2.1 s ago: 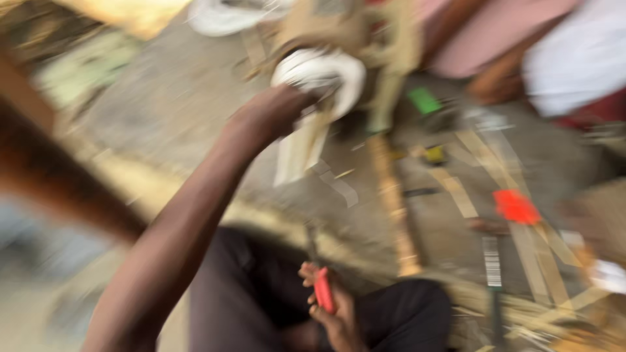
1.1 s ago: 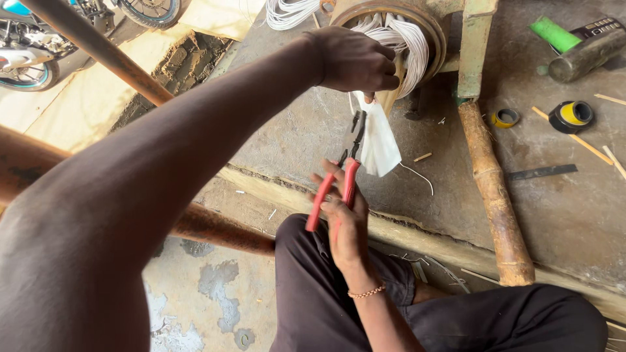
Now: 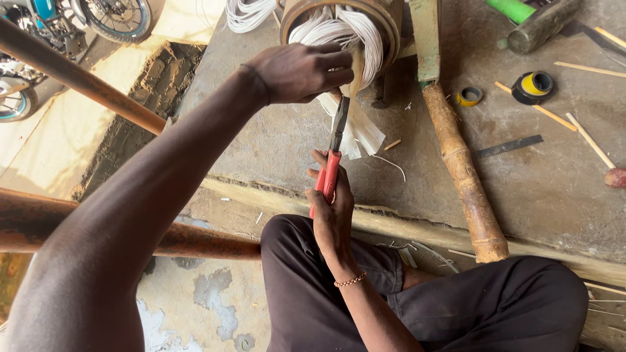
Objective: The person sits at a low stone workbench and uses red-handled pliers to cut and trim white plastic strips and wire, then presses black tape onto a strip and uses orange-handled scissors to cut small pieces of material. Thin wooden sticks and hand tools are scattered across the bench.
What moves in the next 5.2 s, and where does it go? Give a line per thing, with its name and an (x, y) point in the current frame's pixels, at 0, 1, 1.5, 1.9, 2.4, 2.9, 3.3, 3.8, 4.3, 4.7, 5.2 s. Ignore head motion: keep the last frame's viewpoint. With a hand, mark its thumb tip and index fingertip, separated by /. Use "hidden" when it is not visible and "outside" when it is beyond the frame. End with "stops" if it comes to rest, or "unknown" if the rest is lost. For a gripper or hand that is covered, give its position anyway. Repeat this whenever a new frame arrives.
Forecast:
red-handled pliers: (333, 154) (337, 149) (351, 178) (352, 153) (365, 151) (367, 152) (385, 184) (384, 161) (378, 150) (387, 157) (388, 151)
white wire strand: hidden hidden hidden hidden hidden hidden (351, 88) (348, 110) stops
left hand: (338, 88)/(343, 75) (334, 84)/(336, 69) (342, 94)/(348, 77) (338, 90)/(347, 75) (327, 90)/(351, 82) (327, 90)/(348, 85) (335, 118)/(324, 98) (342, 124)/(346, 117) (342, 127)/(345, 116) stops
right hand: (314, 194)/(317, 154) (322, 196)/(318, 178) (334, 222)/(328, 181) (359, 205)/(330, 160) (389, 199)/(354, 152) (397, 194)/(367, 151) (370, 228)/(370, 181) (381, 200)/(384, 162) (388, 191)/(385, 152) (399, 198)/(395, 159) (405, 195)/(387, 150)

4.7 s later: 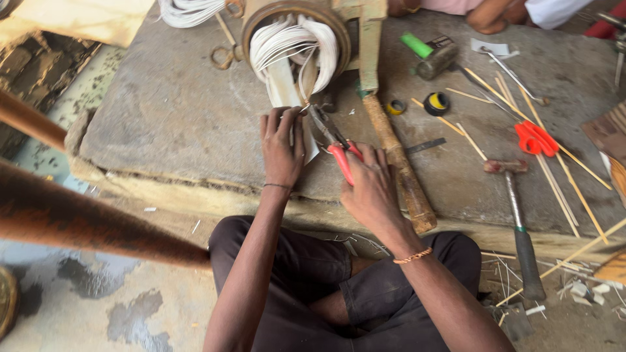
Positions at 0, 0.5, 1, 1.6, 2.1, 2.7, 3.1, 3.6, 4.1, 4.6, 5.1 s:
red-handled pliers: (337, 147) (338, 142) (343, 130) (352, 116) (357, 111) (352, 109) (348, 115) (373, 109) (370, 108) (353, 108) (330, 102)
white wire strand: (304, 107) (303, 107) (303, 106) (306, 106) (307, 105) (308, 107) (304, 107) (303, 105) (304, 106) (272, 90) (263, 71)
left hand: (298, 121)/(301, 110) (299, 122)/(301, 111) (299, 123)/(302, 110) (302, 122)/(303, 109) (302, 120)/(302, 109) (304, 121)/(303, 109) (299, 121)/(299, 109) (299, 119)/(296, 109) (301, 118)/(299, 109) (270, 97)/(271, 94) (256, 78)/(258, 75)
right hand: (348, 183)/(344, 149) (352, 180)/(337, 141) (360, 164)/(344, 141) (375, 148)/(350, 130) (382, 141)/(360, 128) (385, 131)/(361, 123) (383, 137)/(364, 137) (402, 149)/(367, 124) (393, 148)/(363, 119) (356, 148)/(343, 113) (348, 146)/(323, 115)

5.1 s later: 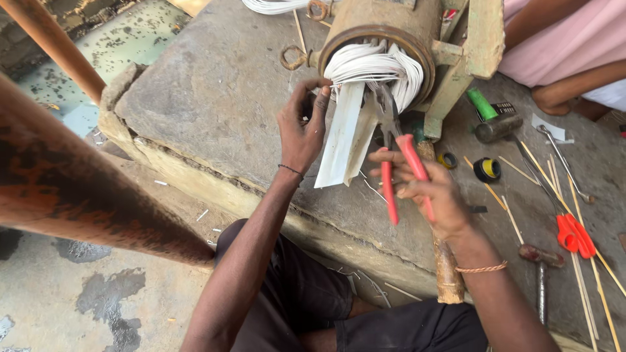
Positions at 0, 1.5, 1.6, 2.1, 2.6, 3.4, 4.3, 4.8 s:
red-handled pliers: (395, 141) (367, 153) (365, 154) (382, 187) (374, 178) (378, 180) (351, 176) (348, 172)
white wire strand: (335, 87) (344, 105) (345, 106) (339, 103) (344, 114) (348, 125) (346, 128) (347, 132)
left hand: (326, 91)/(327, 88) (337, 108)/(333, 110) (338, 109)/(332, 112) (337, 108)/(334, 110) (338, 121)/(337, 118) (328, 140)/(336, 135) (338, 152)/(334, 139) (343, 157)/(335, 138)
right hand: (401, 193)/(381, 150) (379, 206)/(372, 188) (372, 210)/(369, 191) (376, 235)/(363, 194) (375, 224)/(356, 186) (378, 217)/(364, 185) (355, 211)/(333, 173) (344, 203)/(335, 173)

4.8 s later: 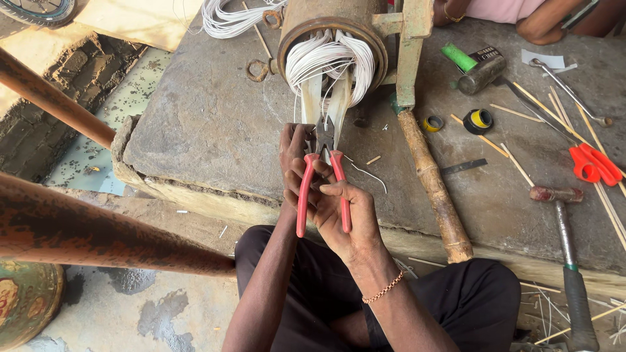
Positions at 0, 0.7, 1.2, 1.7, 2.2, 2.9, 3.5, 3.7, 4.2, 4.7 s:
red-handled pliers: (324, 158) (335, 166) (325, 161) (327, 162) (328, 165) (357, 164) (363, 144) (357, 152) (364, 150) (353, 139)
white wire strand: (319, 121) (315, 119) (315, 119) (315, 119) (315, 122) (317, 118) (321, 122) (319, 119) (320, 120) (325, 110)
left hand: (318, 146)/(312, 130) (308, 129)/(311, 124) (305, 129)/(310, 124) (306, 130)/(310, 125) (306, 129)/(312, 124) (311, 132)/(314, 123) (312, 134)/(316, 126) (311, 131)/(314, 125) (313, 128)/(312, 130) (323, 123)/(324, 124)
right hand: (326, 188)/(314, 162) (329, 209)/(315, 178) (322, 202)/(311, 181) (320, 200)/(310, 184) (335, 204)/(337, 195) (364, 201)/(350, 171) (375, 173)/(367, 171) (370, 182)/(365, 179) (371, 189)/(356, 167) (366, 175)/(355, 153)

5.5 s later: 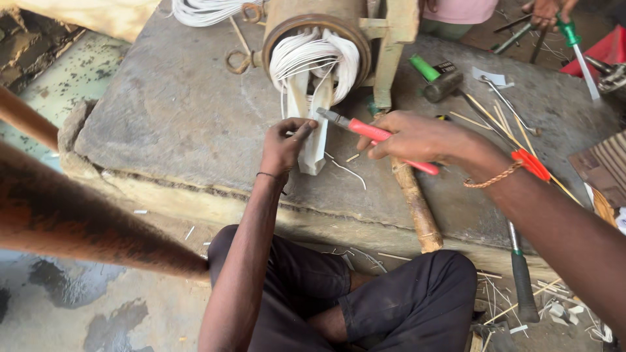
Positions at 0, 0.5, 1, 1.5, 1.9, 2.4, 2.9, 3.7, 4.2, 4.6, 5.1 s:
red-handled pliers: (358, 127) (348, 125) (327, 145) (344, 142) (334, 138) (308, 163) (359, 169) (359, 175) (345, 145) (343, 143) (316, 155)
white wire strand: (311, 113) (309, 115) (299, 111) (300, 113) (300, 98) (306, 108) (313, 119) (302, 111) (304, 115) (305, 110) (299, 109)
left hand: (312, 125)/(313, 126) (310, 122)/(308, 130) (303, 108)/(294, 111) (299, 118)/(295, 118) (299, 105)/(294, 106) (297, 125)/(297, 114) (306, 147)/(306, 120) (312, 106)/(297, 122) (298, 118)/(298, 118) (299, 119)/(296, 116) (294, 120)/(289, 113)
right hand: (372, 158)/(366, 150) (376, 154)/(361, 152) (338, 181)/(329, 171) (363, 170)/(341, 158) (357, 175)/(343, 164) (307, 193)/(305, 160) (373, 205)/(358, 170) (358, 209)/(344, 183) (355, 173)/(340, 166) (357, 172)/(351, 170) (323, 195)/(314, 176)

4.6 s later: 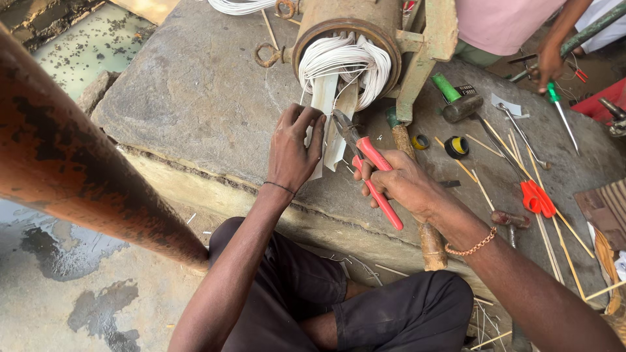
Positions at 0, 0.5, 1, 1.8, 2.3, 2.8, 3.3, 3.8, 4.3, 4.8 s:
red-handled pliers: (362, 152) (333, 160) (361, 154) (367, 135) (368, 140) (344, 152) (389, 123) (390, 85) (372, 87) (371, 90)
left hand: (321, 121)/(319, 118) (316, 122)/(312, 114) (320, 132)/(317, 123) (325, 133)/(320, 126) (319, 127)/(314, 120) (315, 119)/(315, 113) (325, 143)/(326, 125) (328, 142)/(327, 124) (331, 139)/(329, 126) (325, 141)/(327, 121)
right hand: (372, 182)/(366, 179) (335, 201)/(328, 180) (361, 185)/(349, 169) (386, 163)/(373, 159) (381, 170)/(374, 166) (355, 197)/(339, 168) (430, 159)/(395, 122) (447, 109)/(396, 81) (419, 75)/(384, 72) (416, 78)/(391, 70)

